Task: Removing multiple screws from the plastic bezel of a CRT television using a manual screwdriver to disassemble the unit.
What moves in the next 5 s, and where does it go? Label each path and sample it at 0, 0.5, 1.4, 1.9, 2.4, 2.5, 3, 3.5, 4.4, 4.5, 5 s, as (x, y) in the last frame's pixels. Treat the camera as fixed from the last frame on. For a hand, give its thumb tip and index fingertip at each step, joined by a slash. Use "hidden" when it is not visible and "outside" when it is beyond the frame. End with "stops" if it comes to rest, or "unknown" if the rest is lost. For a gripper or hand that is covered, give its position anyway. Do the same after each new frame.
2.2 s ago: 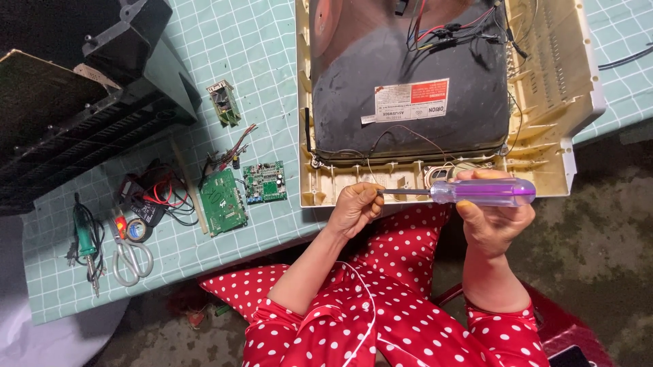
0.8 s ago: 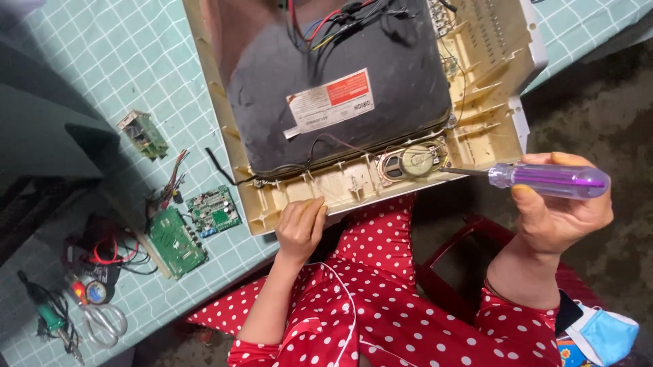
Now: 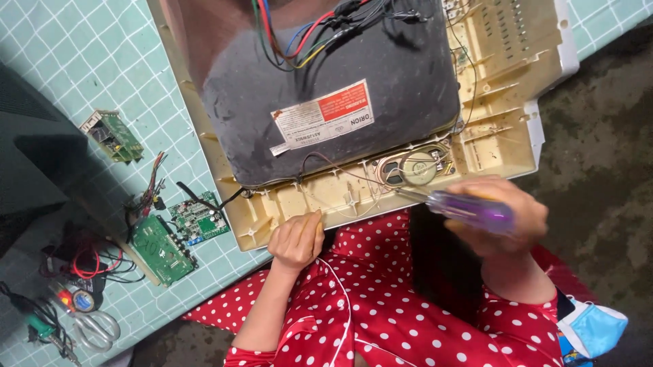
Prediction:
purple-handled screwdriver: (459, 207) (424, 197) (414, 206) (417, 208) (428, 197) (429, 194) (434, 199) (421, 206) (421, 199) (424, 197) (419, 200)
right hand: (445, 222)/(466, 191) (406, 205)/(423, 182) (396, 215)/(409, 191) (402, 217)/(411, 187) (400, 205)/(415, 187) (407, 205)/(415, 186) (403, 203)/(421, 182) (398, 212)/(418, 193) (408, 211)/(410, 188) (400, 210)/(416, 185) (407, 212)/(401, 188)

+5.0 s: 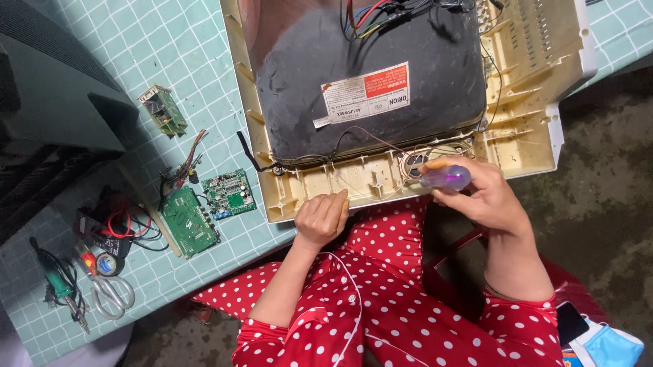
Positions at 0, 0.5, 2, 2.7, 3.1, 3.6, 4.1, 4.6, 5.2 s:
right hand: (429, 190)/(426, 166) (429, 191)/(432, 171) (425, 192)/(435, 169) (432, 192)/(440, 168) (429, 192)/(438, 168) (425, 183)/(446, 167) (425, 197)/(426, 177) (423, 195)/(428, 172) (428, 189)/(424, 164)

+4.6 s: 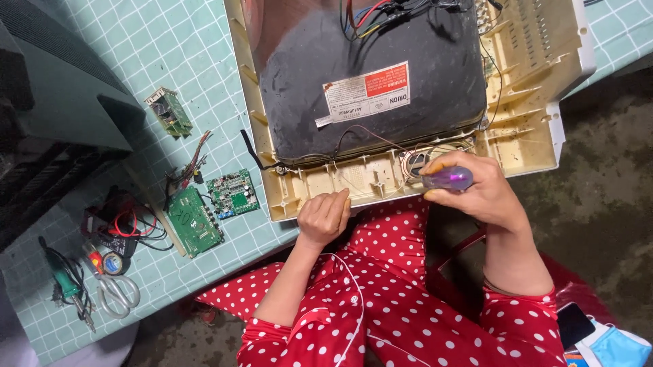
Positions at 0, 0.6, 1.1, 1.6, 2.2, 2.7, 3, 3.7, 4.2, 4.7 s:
purple-handled screwdriver: (444, 179) (440, 175) (433, 176) (433, 179) (438, 180) (435, 182) (432, 173) stops
left hand: (347, 201)/(346, 192) (347, 202)/(347, 192) (354, 200)/(351, 189) (449, 190)/(438, 162) (459, 195)/(451, 164) (466, 200)/(461, 155) (451, 189)/(456, 155) (452, 190)/(449, 164) (456, 196)/(459, 161) (455, 191)/(444, 166)
right hand: (424, 194)/(429, 171) (428, 188)/(424, 163) (414, 185)/(418, 164) (412, 185)/(424, 171) (419, 181)/(432, 175) (423, 182)/(432, 172) (427, 183)/(433, 176) (423, 181)/(430, 167) (419, 184)/(429, 171) (417, 182)/(429, 173)

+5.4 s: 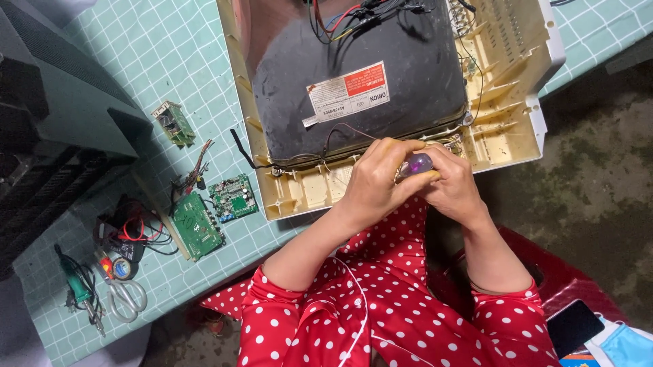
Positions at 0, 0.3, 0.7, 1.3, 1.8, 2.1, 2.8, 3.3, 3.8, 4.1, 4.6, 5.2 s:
left hand: (436, 175)/(425, 143) (434, 173)/(426, 141) (434, 176)/(428, 145) (432, 172)/(435, 142) (431, 173)/(433, 146) (431, 173)/(434, 145) (436, 183)/(432, 143) (431, 180)/(433, 154) (433, 179)/(420, 152) (433, 179)/(429, 153) (438, 185)/(436, 148) (432, 178)/(418, 157)

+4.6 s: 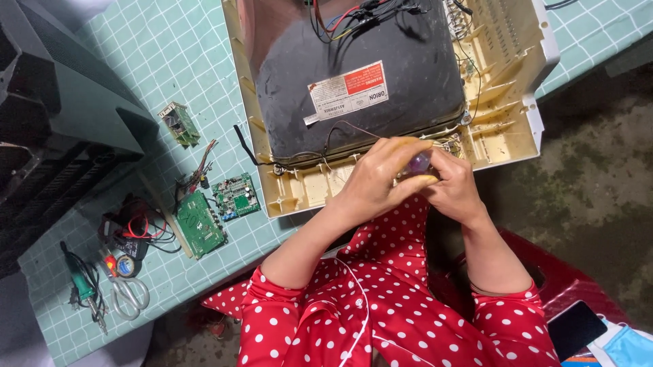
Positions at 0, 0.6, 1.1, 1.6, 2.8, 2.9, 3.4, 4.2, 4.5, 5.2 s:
left hand: (435, 180)/(433, 143) (429, 173)/(415, 153) (428, 177)/(432, 152) (433, 180)/(426, 145) (428, 176)/(414, 148) (427, 176)/(412, 152) (426, 175)/(429, 149) (429, 170)/(419, 150) (426, 170)/(427, 148) (428, 173)/(412, 152)

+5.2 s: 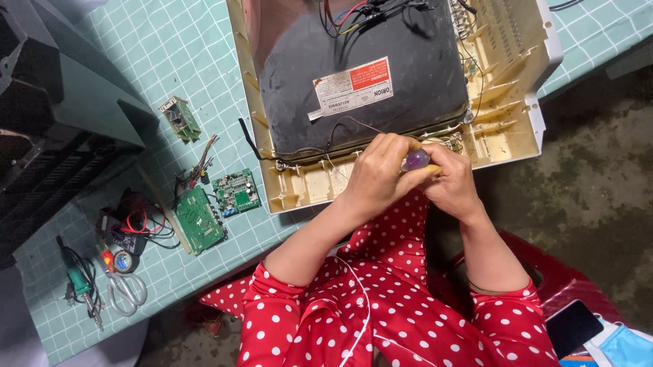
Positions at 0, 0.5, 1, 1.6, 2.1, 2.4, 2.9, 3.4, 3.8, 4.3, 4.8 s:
left hand: (433, 170)/(418, 149) (434, 166)/(436, 144) (431, 170)/(433, 127) (432, 168)/(426, 144) (431, 169)/(431, 144) (430, 172)/(420, 144) (429, 173)/(431, 147) (431, 173)/(421, 149) (432, 169)/(429, 144) (427, 168)/(429, 138) (429, 173)/(413, 150)

